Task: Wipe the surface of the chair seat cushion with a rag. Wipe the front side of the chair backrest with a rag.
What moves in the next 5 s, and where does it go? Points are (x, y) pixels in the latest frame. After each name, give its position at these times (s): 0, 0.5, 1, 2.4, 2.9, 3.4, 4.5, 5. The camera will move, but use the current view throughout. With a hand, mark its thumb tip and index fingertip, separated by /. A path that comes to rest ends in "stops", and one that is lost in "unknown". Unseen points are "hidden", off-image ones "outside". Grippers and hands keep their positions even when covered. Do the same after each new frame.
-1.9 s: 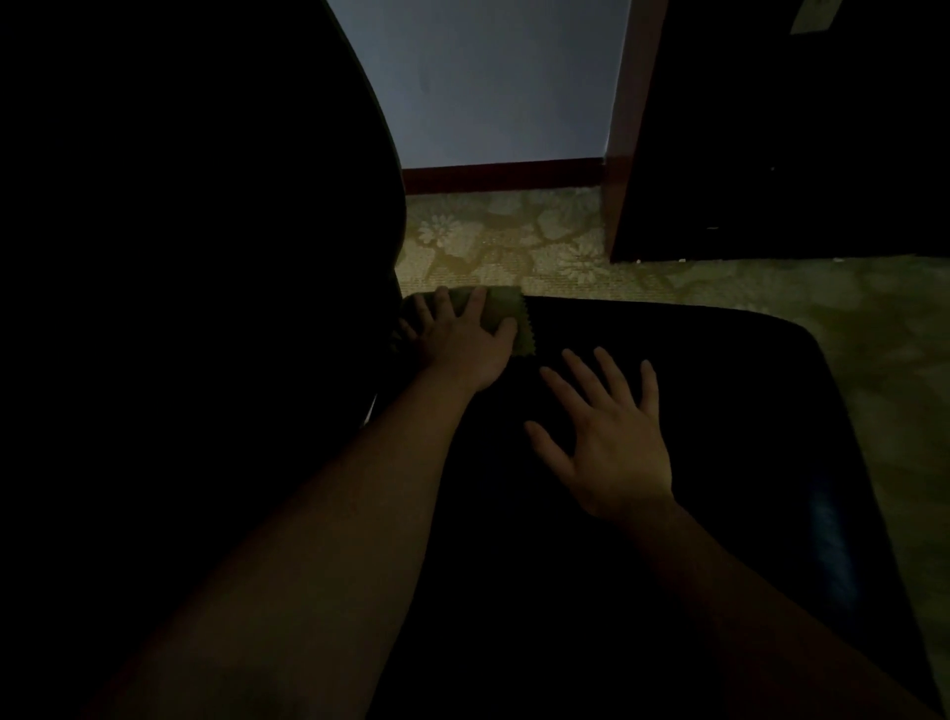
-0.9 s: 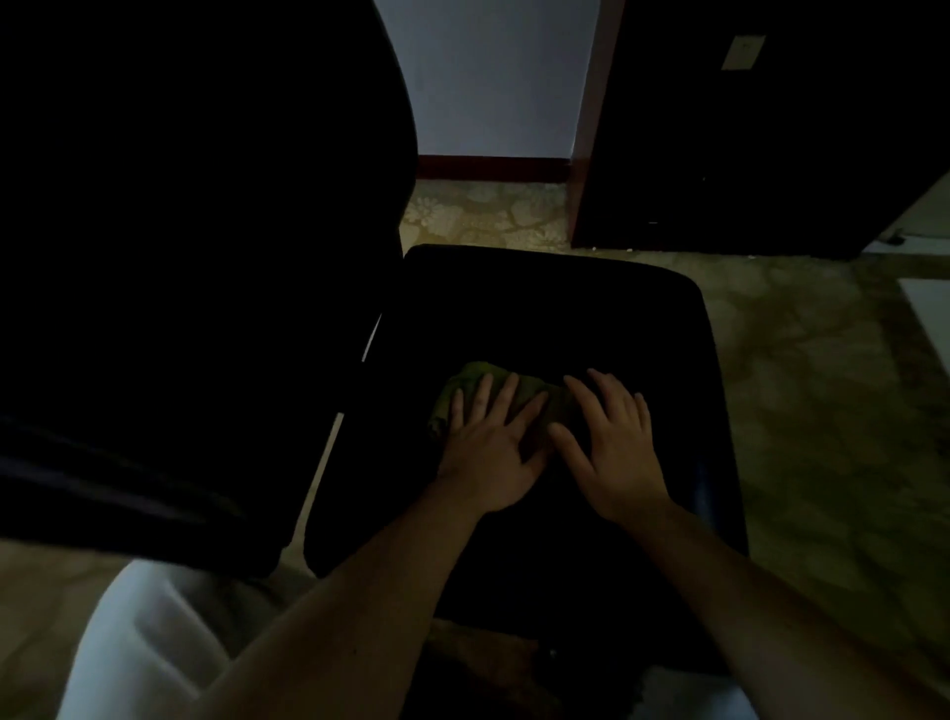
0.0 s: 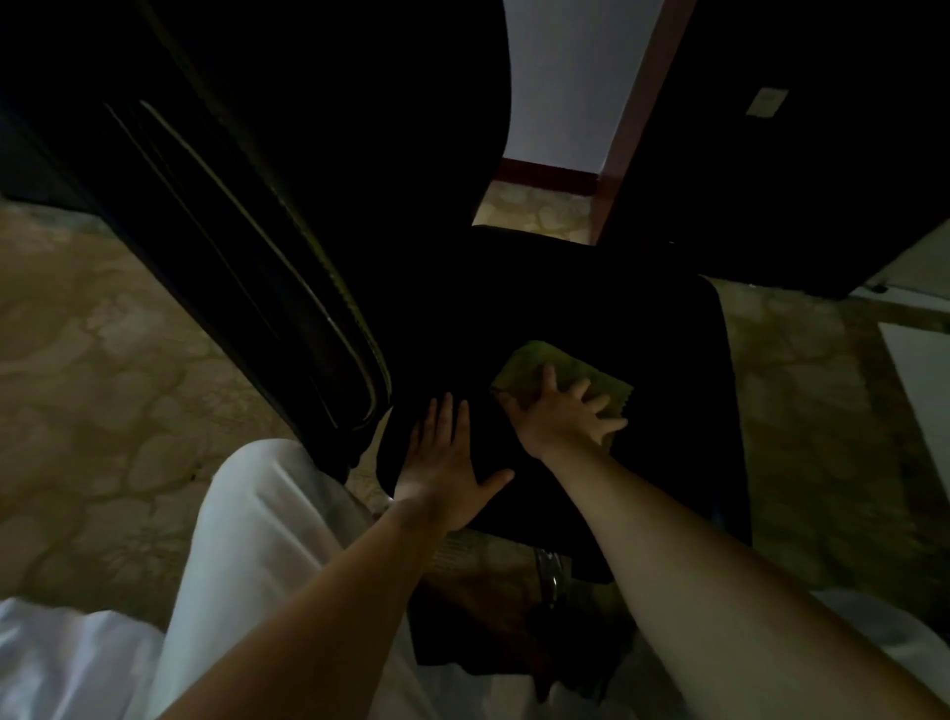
green cleaning rag: (561, 383) (579, 409) (595, 442) outside outside outside outside outside
left hand: (509, 463)/(461, 392) (506, 480)/(462, 411) (512, 514)/(516, 417) outside outside outside outside outside
right hand: (506, 394)/(552, 360) (560, 436)/(558, 398) (600, 455)/(596, 417) (185, 88)/outside outside outside outside outside

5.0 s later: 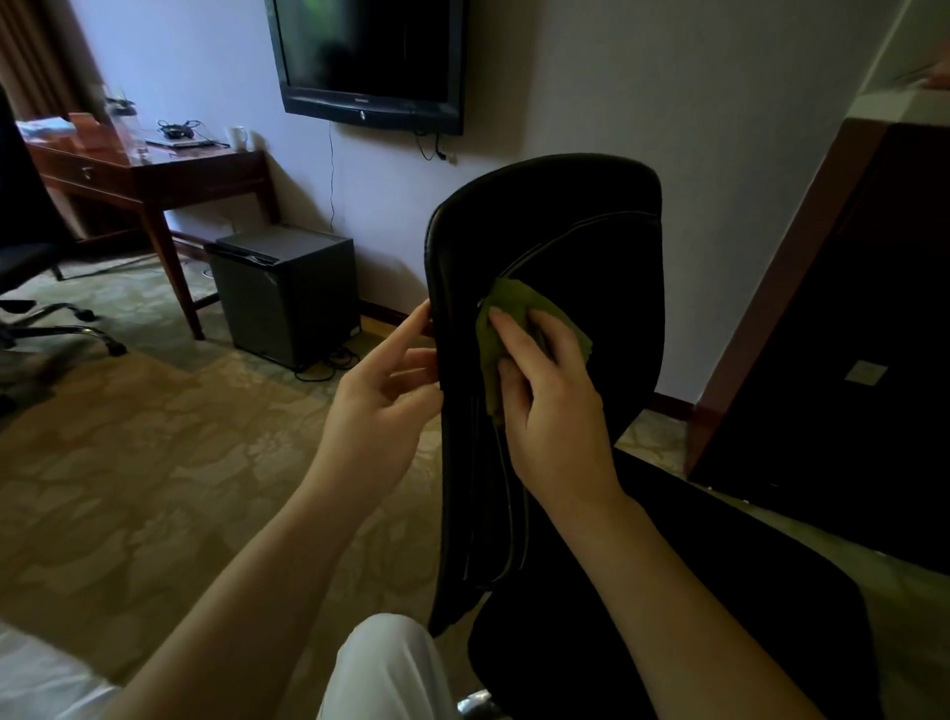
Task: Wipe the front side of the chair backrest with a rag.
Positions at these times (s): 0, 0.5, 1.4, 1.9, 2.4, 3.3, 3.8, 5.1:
green cleaning rag: (522, 330) (522, 334) (521, 354) (530, 359) (521, 327) (529, 367) (524, 363) (540, 399)
left hand: (442, 391)/(438, 301) (456, 406)/(428, 307) (454, 423)/(421, 322) (455, 431)/(423, 330) (460, 428)/(439, 340) (459, 440)/(439, 346) (456, 438)/(444, 363) (454, 439)/(442, 367)
right hand: (508, 357)/(499, 308) (507, 364)/(503, 310) (515, 382)/(510, 328) (520, 390)/(517, 336) (518, 355)/(520, 321) (519, 397)/(513, 368) (517, 393)/(513, 362) (534, 422)/(526, 395)

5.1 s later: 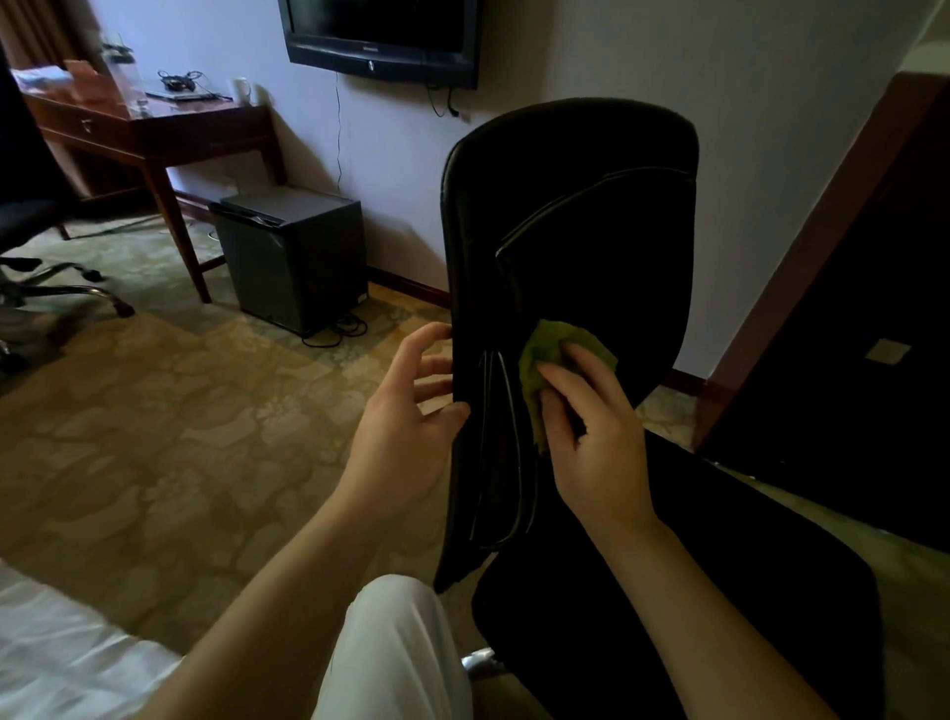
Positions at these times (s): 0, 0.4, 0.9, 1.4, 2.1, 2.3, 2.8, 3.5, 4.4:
green cleaning rag: (558, 365) (548, 340) (564, 350) (570, 381) (558, 383) (555, 366) (555, 375) (556, 383) (557, 401)
left hand: (467, 404)/(457, 327) (469, 403)/(460, 324) (467, 406)/(461, 327) (477, 413)/(463, 327) (469, 409)/(459, 328) (468, 411)/(464, 330) (468, 411)/(461, 328) (468, 410)/(462, 333) (460, 424)/(448, 333)
right hand: (551, 389)/(543, 361) (541, 369)/(537, 338) (561, 368)/(560, 336) (567, 407)/(557, 378) (552, 407)/(546, 379) (549, 393)/(542, 364) (547, 404)/(544, 371) (550, 409)/(538, 382) (555, 415)/(547, 390)

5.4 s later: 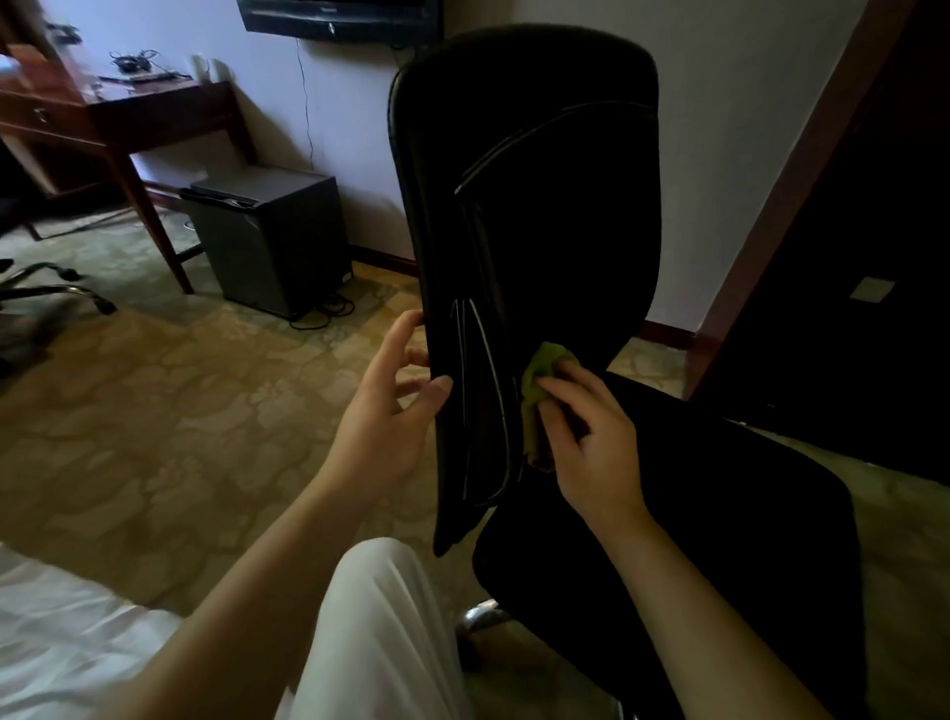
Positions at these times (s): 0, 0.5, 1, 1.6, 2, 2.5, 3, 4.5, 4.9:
green cleaning rag: (545, 389) (538, 384) (534, 353) (538, 391) (528, 366) (539, 396) (553, 434) (525, 419) (550, 451)
left hand: (448, 376)/(435, 305) (451, 383)/(439, 302) (448, 400)/(430, 308) (450, 394)/(429, 308) (449, 414)/(428, 333) (449, 443)/(435, 358) (454, 444)/(436, 361) (457, 450)/(436, 374) (456, 449)/(436, 372)
right hand: (545, 402)/(535, 378) (543, 397)/(529, 375) (538, 376)/(524, 354) (539, 409)/(528, 388) (538, 375)/(529, 350) (545, 399)/(541, 375) (560, 429)/(555, 404) (532, 425)/(530, 401) (560, 445)/(558, 420)

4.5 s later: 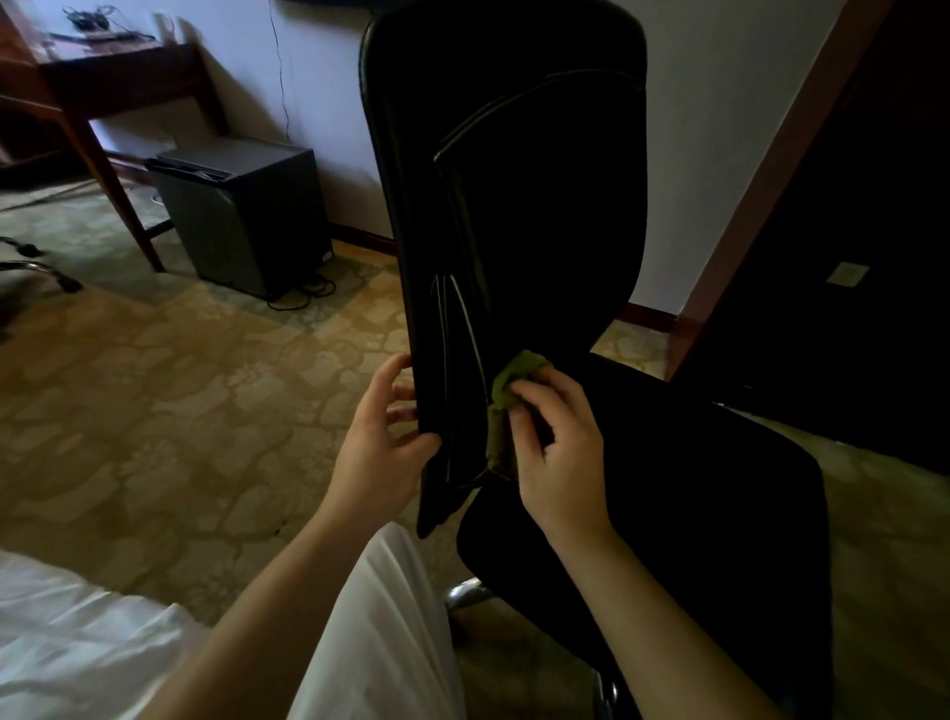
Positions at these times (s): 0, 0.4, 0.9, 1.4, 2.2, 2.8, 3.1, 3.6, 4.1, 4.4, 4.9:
green cleaning rag: (511, 398) (536, 431) (518, 427) (513, 401) (519, 442) (527, 452) (514, 411) (528, 440) (529, 471) (521, 420) (504, 461)
left hand: (441, 430)/(420, 352) (440, 429)/(420, 350) (439, 427)/(416, 349) (442, 426)/(418, 350) (432, 435)/(425, 352) (428, 438)/(420, 351) (436, 418)/(416, 350) (430, 408)/(413, 347) (431, 412)/(414, 350) (429, 416)/(411, 349) (444, 421)/(410, 350)
right hand: (518, 404)/(516, 380) (546, 424)/(544, 400) (525, 428)/(517, 409) (519, 406)/(517, 384) (526, 440)/(524, 420) (538, 445)/(540, 423) (525, 411)/(524, 389) (542, 433)/(543, 412) (546, 464)/(543, 446) (534, 420)/(536, 400) (508, 467)/(512, 454)

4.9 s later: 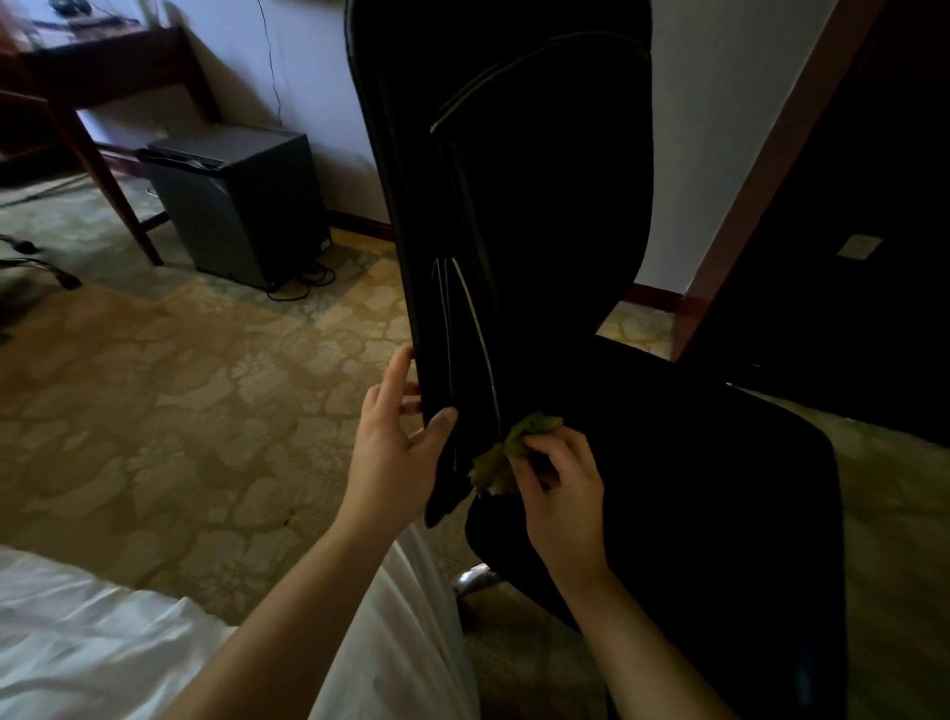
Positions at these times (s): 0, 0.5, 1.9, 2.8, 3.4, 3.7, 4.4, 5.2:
green cleaning rag: (511, 448) (514, 443) (528, 481) (497, 486) (548, 443) (522, 334) (480, 287) (494, 313)
left hand: (448, 409)/(411, 337) (453, 419)/(425, 344) (433, 434)/(419, 354) (432, 459)/(413, 362) (444, 426)/(418, 352) (429, 343)/(399, 266) (428, 304)/(401, 243) (434, 310)/(403, 243)
right hand: (515, 454)/(519, 441) (528, 442)/(533, 420) (545, 469)/(553, 457) (516, 476)/(525, 465) (573, 417)/(578, 407) (540, 303)/(545, 280) (469, 312)/(470, 275) (493, 338)/(485, 295)

